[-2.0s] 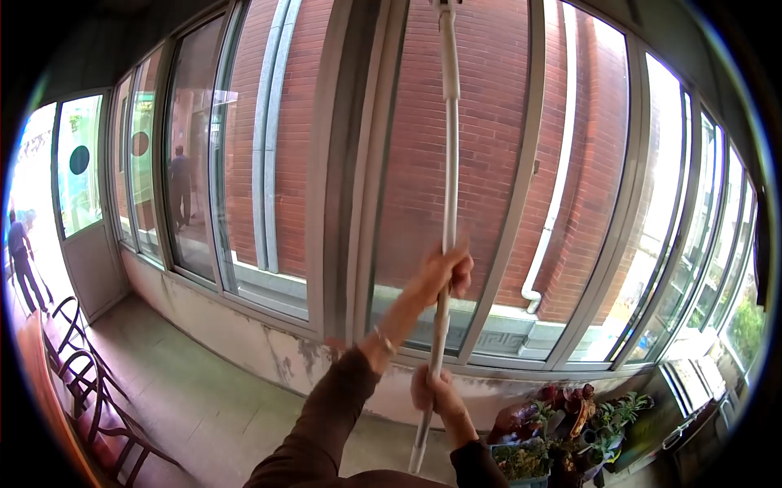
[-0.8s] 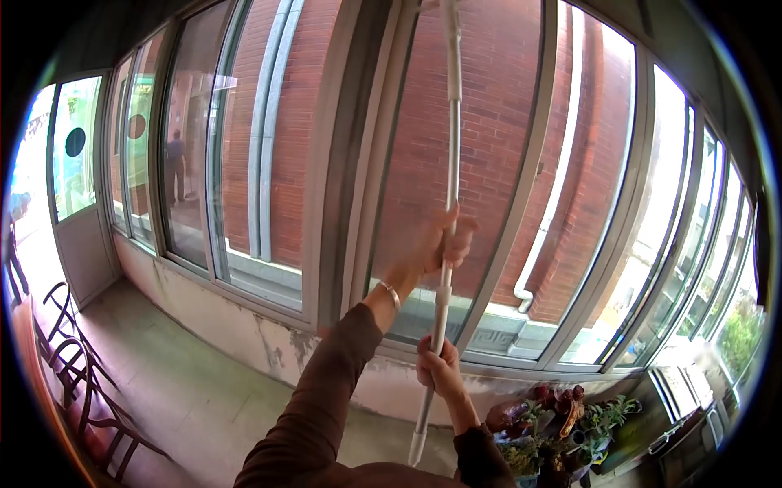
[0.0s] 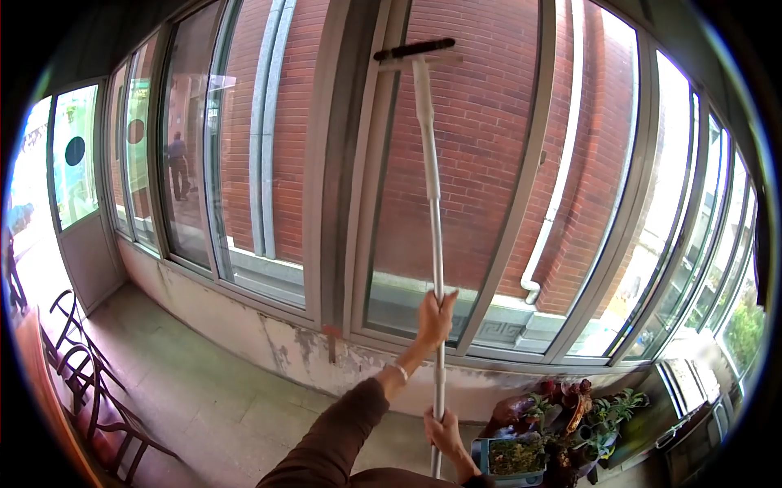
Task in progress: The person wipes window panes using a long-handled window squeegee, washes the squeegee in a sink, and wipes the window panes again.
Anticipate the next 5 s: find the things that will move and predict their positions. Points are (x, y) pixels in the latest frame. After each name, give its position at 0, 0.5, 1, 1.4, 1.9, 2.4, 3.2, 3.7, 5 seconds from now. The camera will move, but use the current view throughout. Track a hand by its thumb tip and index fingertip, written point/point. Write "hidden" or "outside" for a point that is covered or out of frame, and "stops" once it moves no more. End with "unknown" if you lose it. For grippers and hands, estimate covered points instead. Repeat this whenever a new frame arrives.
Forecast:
long-handled white window squeegee: (437, 262) (449, 243) (453, 99) (452, 80) (433, 194) (416, 319) (392, 408) (393, 442) (436, 345)
left hand: (456, 292)/(447, 307) (469, 274)/(462, 288) (479, 105)/(470, 122) (484, 87)/(465, 98) (445, 207)/(433, 211) (419, 349)/(412, 347) (395, 435)/(391, 434) (400, 464)/(394, 463) (436, 381)/(427, 379)
right hand: (427, 414)/(428, 417) (439, 402)/(440, 408) (431, 280)/(437, 285) (416, 232)/(417, 249) (406, 328)/(407, 347) (387, 432)/(388, 447) (370, 478)/(370, 484) outside/(381, 484) (409, 414)/(409, 411)

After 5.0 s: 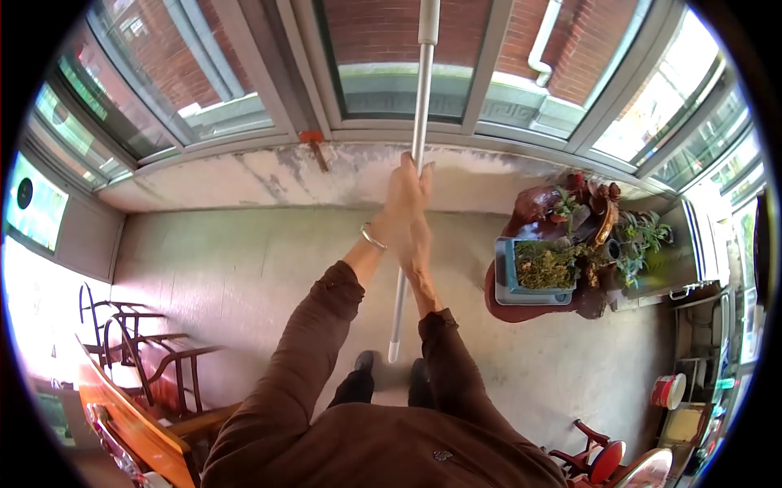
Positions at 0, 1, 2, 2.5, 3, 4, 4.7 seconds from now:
long-handled white window squeegee: (422, 116) (415, 263) (436, 234) outside hidden (246, 78) hidden
left hand: (431, 167)/(418, 167) (422, 305)/(413, 303) (448, 302)/(444, 306) outside outside (252, 150)/(246, 138) unknown
right hand: (403, 221)/(404, 216) (402, 340)/(399, 343) (409, 336)/(415, 333) (246, 231)/(266, 254) (238, 160)/(246, 194) (327, 327)/(332, 348) unknown

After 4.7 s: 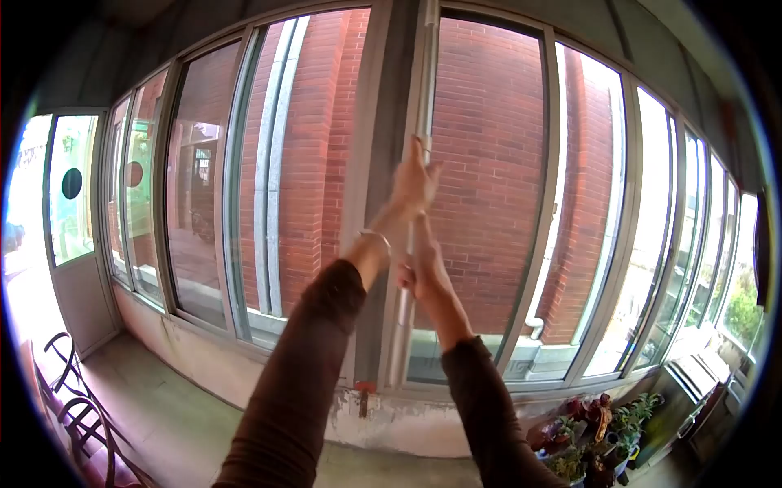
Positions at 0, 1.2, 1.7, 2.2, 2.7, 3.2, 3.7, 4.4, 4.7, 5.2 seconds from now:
long-handled white window squeegee: (425, 104) (389, 188) (364, 111) (381, 263) (366, 300) (357, 202) (384, 331) (387, 341) (395, 245) (374, 328)
left hand: (442, 161)/(419, 143) (402, 273)/(390, 254) (382, 174)/(371, 165) (366, 343)/(354, 321) (345, 392)/(336, 370) (370, 206)/(360, 199) (393, 333)/(390, 331) (404, 351)/(401, 353) (398, 229)/(389, 240) (376, 328)/(373, 327)
right hand: (425, 216)/(406, 249) (396, 311)/(386, 333) (364, 209)/(356, 231) (352, 375)/(343, 393) (328, 404)/(317, 419) (340, 353)/(333, 366) (366, 463)/(364, 470) (380, 472)/(385, 472) (384, 375)/(378, 380) (344, 430)/(350, 440)

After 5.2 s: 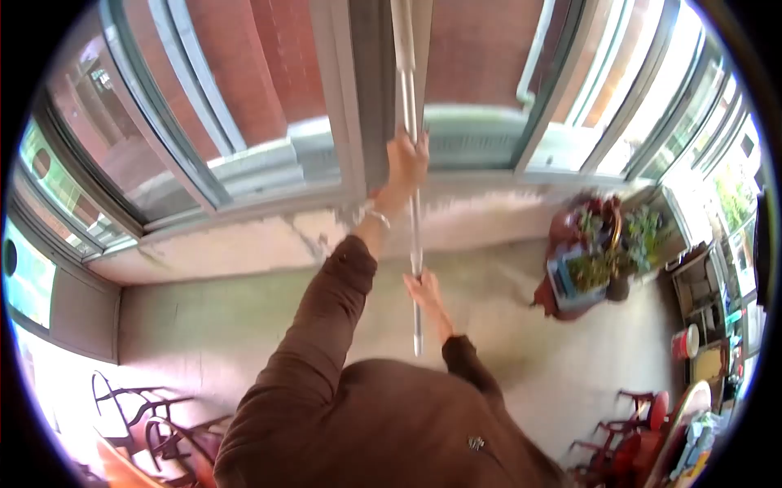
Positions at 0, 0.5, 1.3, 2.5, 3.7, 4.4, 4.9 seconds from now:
long-handled white window squeegee: (411, 128) (395, 211) (388, 315) (373, 75) (356, 205) (261, 20) (326, 170)
left hand: (426, 130)/(417, 129) (409, 211)/(404, 207) (400, 307)/(397, 302) (392, 78)/(376, 90) (370, 226)/(367, 232) (274, 24)/(271, 31) (329, 205)/(323, 194)
right hand: (404, 275)/(413, 283) (390, 317)/(397, 324) (385, 386)/(390, 389) (376, 236)/(386, 252) (373, 340)/(382, 353) (296, 161)/(299, 188) (342, 284)/(346, 301)

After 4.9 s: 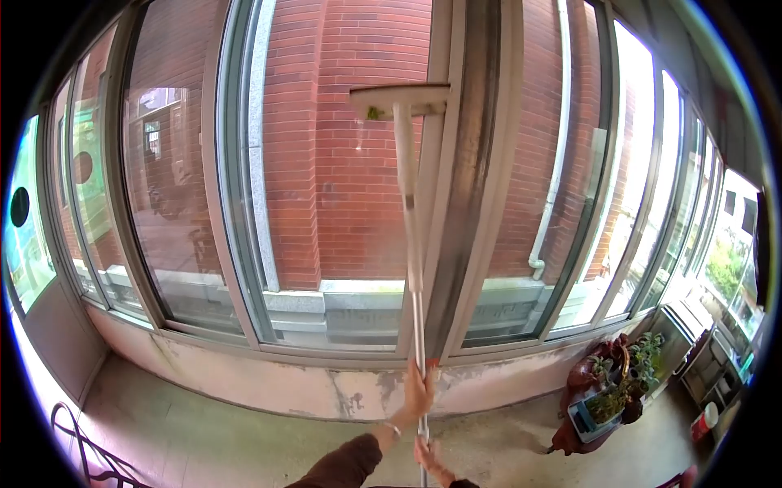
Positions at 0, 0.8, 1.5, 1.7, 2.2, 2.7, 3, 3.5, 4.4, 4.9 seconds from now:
long-handled white window squeegee: (420, 342) (405, 230) (443, 47) (423, 66) (352, 86) (385, 190) (377, 246) (313, 57) (195, 80) (258, 203)
left hand: (431, 372)/(424, 362) (424, 258)/(418, 258) (454, 67)/(424, 44) (437, 95)/(409, 71) (366, 119)/(343, 89) (393, 238)/(373, 206) (381, 313)/(359, 282) (340, 78)/(318, 53) (214, 94)/(201, 75) (263, 240)/(241, 219)
right hand: (416, 437)/(418, 451) (406, 396)/(409, 396) (443, 221)/(439, 237) (416, 243)/(417, 257) (336, 272)/(324, 292) (379, 357)/(370, 382) (366, 402)/(360, 425) (305, 228)/(304, 256) (195, 217)/(200, 239) (276, 338)/(282, 360)

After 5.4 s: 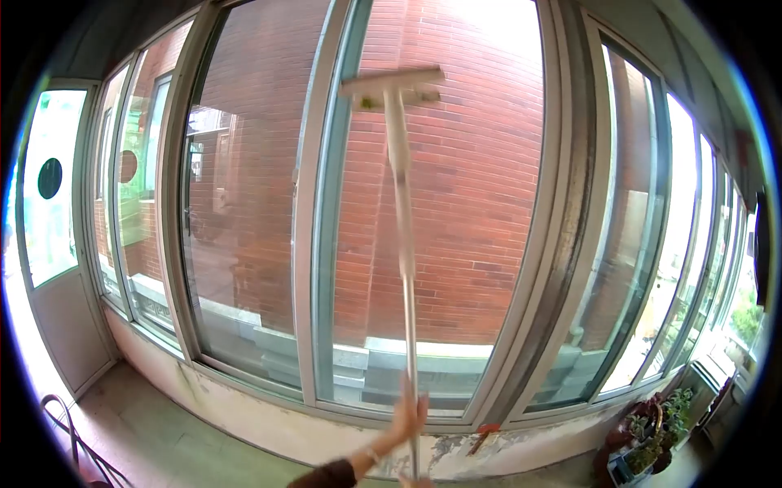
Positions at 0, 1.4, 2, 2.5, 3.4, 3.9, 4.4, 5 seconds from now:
long-handled white window squeegee: (411, 335) (437, 69) (558, 119) (556, 233) (470, 365) (441, 478) (452, 349) (395, 449)
left hand: (425, 397)/(402, 374) (451, 95)/(418, 74) (553, 150)/(534, 116) (556, 262)/(550, 234) (476, 405)/(467, 398) outside (469, 386)/(459, 382) (396, 486)/(392, 479)
right hand: (401, 469)/(405, 484) (472, 260)/(465, 279) (555, 280)/(545, 298) (522, 379)/(517, 395) (458, 431)/(452, 427) outside (451, 414)/(439, 408) outside/(388, 486)

